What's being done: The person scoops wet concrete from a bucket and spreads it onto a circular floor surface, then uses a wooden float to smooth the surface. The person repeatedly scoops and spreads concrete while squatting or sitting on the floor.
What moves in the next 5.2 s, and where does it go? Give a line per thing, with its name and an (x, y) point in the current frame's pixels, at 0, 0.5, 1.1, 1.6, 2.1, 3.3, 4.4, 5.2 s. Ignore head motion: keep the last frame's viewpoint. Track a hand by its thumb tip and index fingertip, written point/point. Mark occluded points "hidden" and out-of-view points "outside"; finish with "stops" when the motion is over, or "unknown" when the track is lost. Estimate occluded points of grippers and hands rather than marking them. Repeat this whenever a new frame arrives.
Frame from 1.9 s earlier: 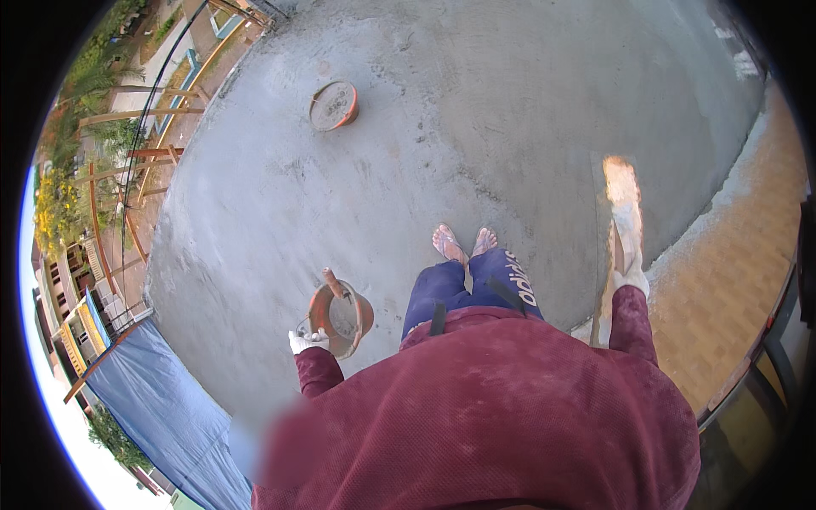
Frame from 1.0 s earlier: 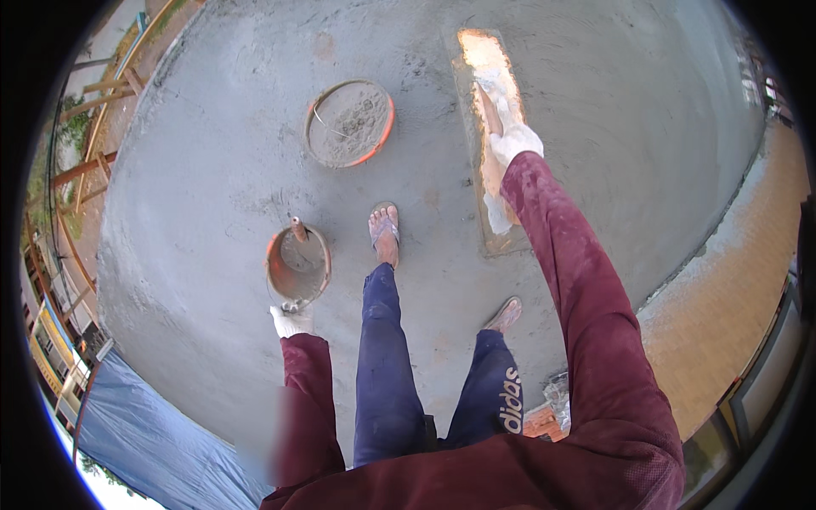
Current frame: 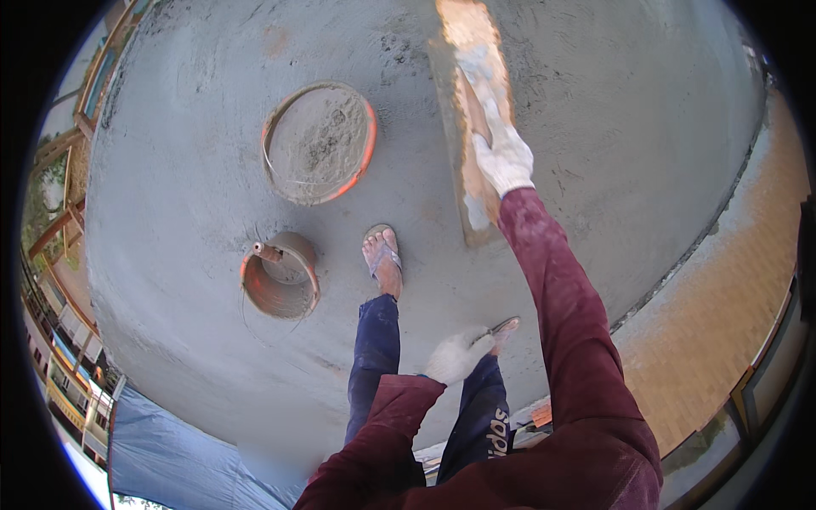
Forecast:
long wooden float: (477, 115) (430, 96) (531, 236) (516, 225) (556, 273) (565, 301) (588, 307) (525, 342)
left hand: (490, 340)/(487, 345) (484, 377)/(478, 375) (474, 392)/(467, 388) (462, 387)/(450, 383) (447, 388)/(434, 382) (438, 390)/(426, 375) (457, 379)/(444, 367) (463, 373)/(449, 362)
right hand: (480, 138)/(492, 99) (420, 94)/(440, 60) (509, 242)/(533, 231) (503, 245)/(516, 227) (549, 269)/(568, 266) (551, 319)/(561, 308) (585, 305)/(598, 305) (512, 361)/(525, 352)

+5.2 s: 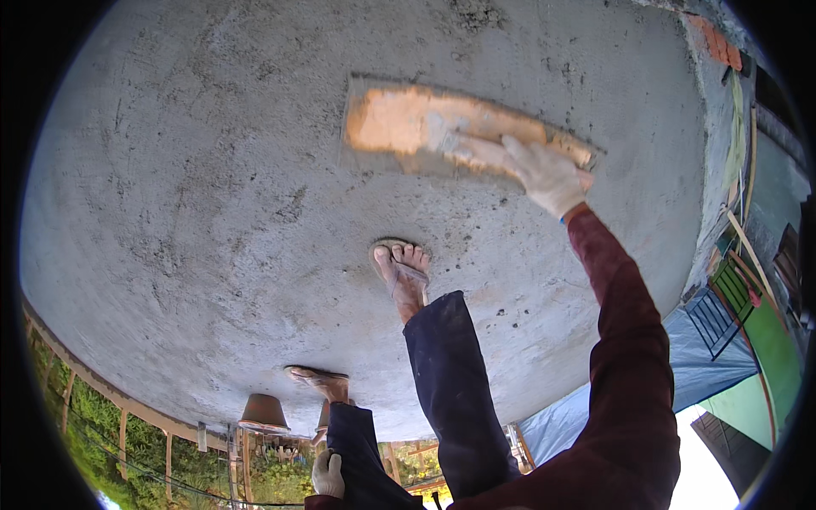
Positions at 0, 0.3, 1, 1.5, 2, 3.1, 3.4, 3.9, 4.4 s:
orange mortar bucket: (324, 418) (324, 418) (324, 418) (324, 418) (324, 418) (324, 418) (324, 418) (345, 421) (358, 476)
long wooden float: (472, 131) (478, 59) (650, 222) (745, 94) (739, 419) (142, 460) (113, 456) hidden (130, 436)
steel trowel with wooden handle: (320, 438) (320, 438) (320, 438) (320, 438) (320, 438) (320, 438) (320, 438) (324, 427) (342, 479)
left hand: (337, 457)/(332, 452) (338, 453)/(334, 448) (366, 475)/(363, 463) (358, 506)/(359, 492) (376, 488)/(385, 474) (360, 451)/(363, 441) (379, 421)/(408, 406) (373, 418)/(371, 414) (392, 479)/(387, 474)
right hand: (521, 168)/(499, 135) (535, 95)/(522, 51) (657, 200)/(644, 137) unknown

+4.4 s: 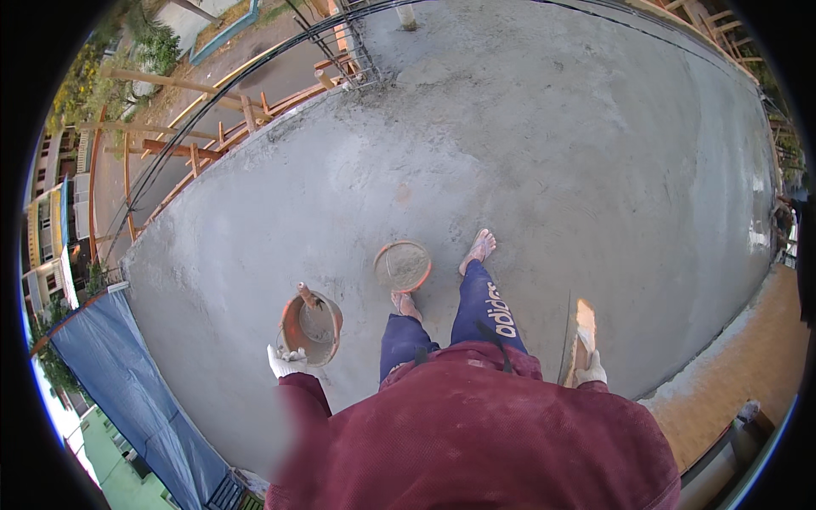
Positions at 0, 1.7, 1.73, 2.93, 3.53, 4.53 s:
orange mortar bucket: (310, 328) (401, 164) (401, 164) (411, 135) (415, 137) (389, 144)
long wooden float: (580, 347) (514, 136) (513, 136) (481, 103) stops
steel trowel with wooden handle: (311, 302) (422, 156) (422, 156) (415, 118) (432, 152) (420, 105)
left hand: (267, 341)/(278, 341) (358, 160)/(353, 166) (355, 160)/(348, 168) (385, 118)/(389, 123) (391, 125)/(391, 125) (357, 134)/(359, 139)
right hand: (581, 369)/(600, 351) (532, 166)/(532, 147) (531, 165)/(531, 147) (441, 111)/(426, 110) (451, 138)/(434, 140) (439, 111)/(431, 102)

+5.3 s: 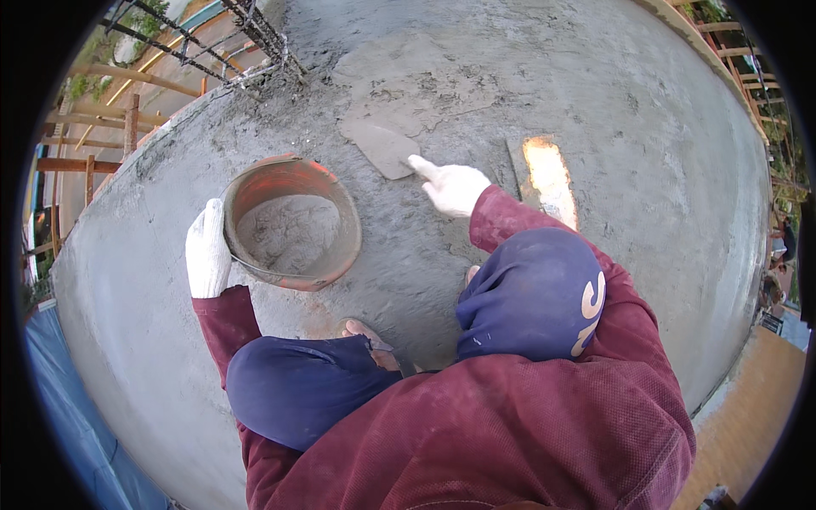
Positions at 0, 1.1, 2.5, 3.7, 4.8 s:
orange mortar bucket: (292, 223) (302, 220) (273, 239) (284, 201) (298, 204)
steel trowel with wooden handle: (398, 156) (333, 160) (432, 184) (293, 154) (309, 235)
left hand: (212, 202)/(228, 208) (247, 195)/(250, 190) (187, 232)/(202, 232) (230, 168)/(236, 165) (230, 180)/(241, 186)
right hand: (432, 178)/(418, 150) (374, 171)/(352, 162) (486, 207)/(466, 182) (354, 181)/(318, 166) (368, 247)/(338, 234)

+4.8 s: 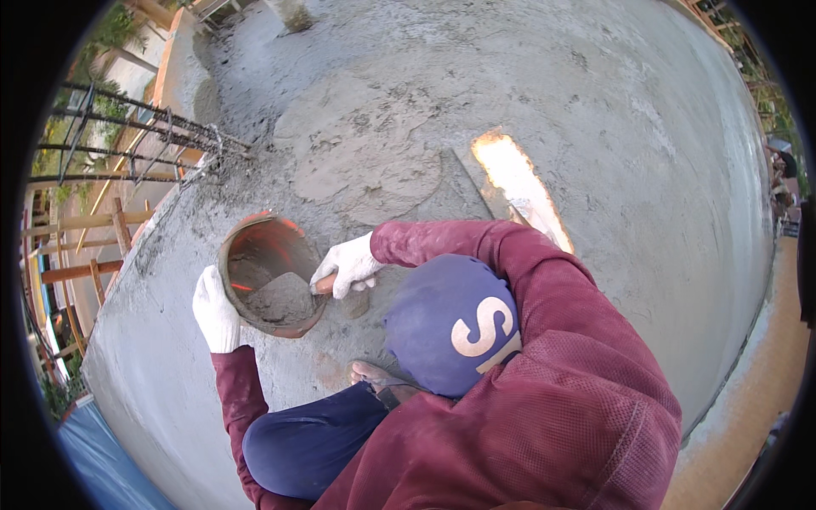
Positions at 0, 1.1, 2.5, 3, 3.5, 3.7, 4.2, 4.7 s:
orange mortar bucket: (272, 275) (258, 286) (261, 285) (264, 277) (265, 293) (266, 290) (256, 288) (261, 284)
steel trowel with wooden handle: (298, 295) (259, 252) (289, 277) (301, 247) (303, 270) (304, 287) (359, 256) (274, 235)
left hand: (208, 272)/(220, 273) (195, 279)/(204, 274) (214, 281)/(211, 264) (223, 255)/(228, 254) (233, 277)/(235, 268) (232, 278)/(233, 265) (199, 298)/(201, 288) (217, 275)/(225, 268)
right hand: (343, 296)/(317, 290) (317, 254)/(281, 251) (343, 261)/(313, 268) (351, 240)/(313, 238) (340, 268)/(323, 258) (343, 278)/(321, 270) (440, 259)/(401, 238) (341, 239)/(305, 235)

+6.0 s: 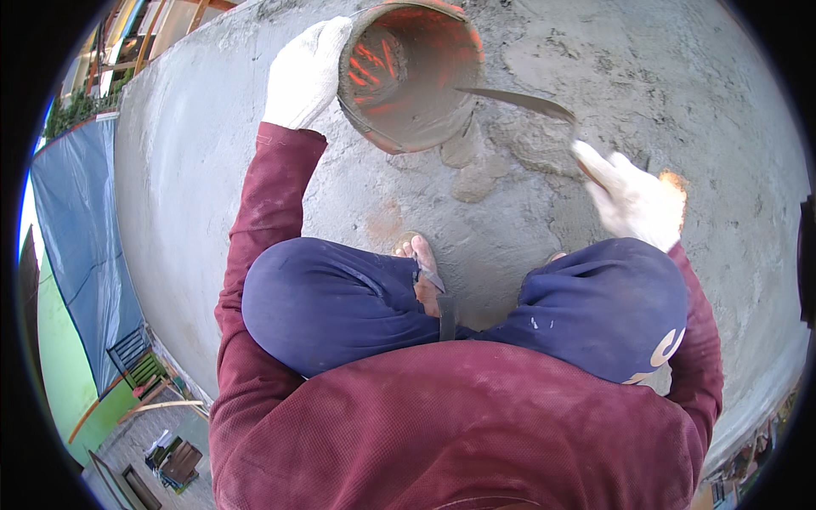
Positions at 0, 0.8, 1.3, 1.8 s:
orange mortar bucket: (411, 76) (422, 44) (453, 80) (432, 76)
steel trowel with wooden handle: (542, 110) (474, 80) (490, 126) (599, 112)
left hand: (344, 26)/(349, 26) (329, 5)/(339, 1) (394, 32)/(404, 32) (413, 17)/(416, 28)
right hand: (597, 184)/(578, 151) (534, 141)/(501, 104) (518, 142)/(497, 113) (637, 189)/(630, 148)

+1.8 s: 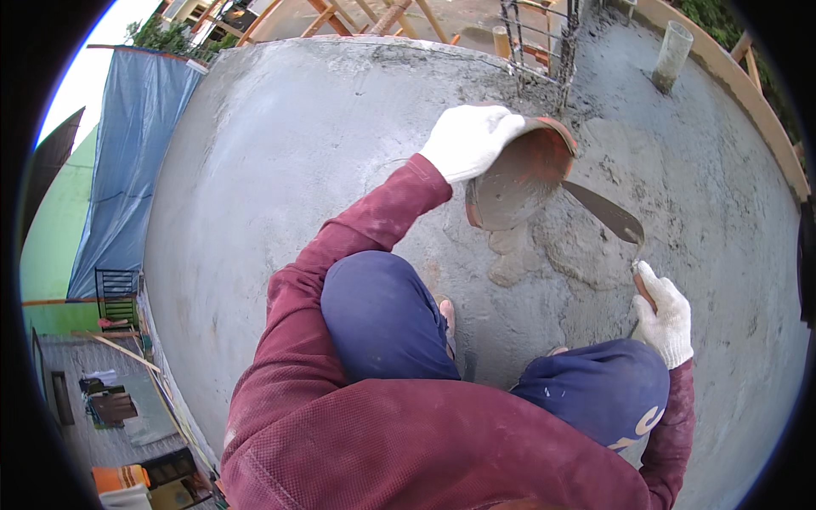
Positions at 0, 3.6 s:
orange mortar bucket: (519, 173) (435, 206)
steel trowel with wooden handle: (621, 226) (391, 224)
left hand: (517, 124)/(513, 131) (491, 317)/(502, 293)

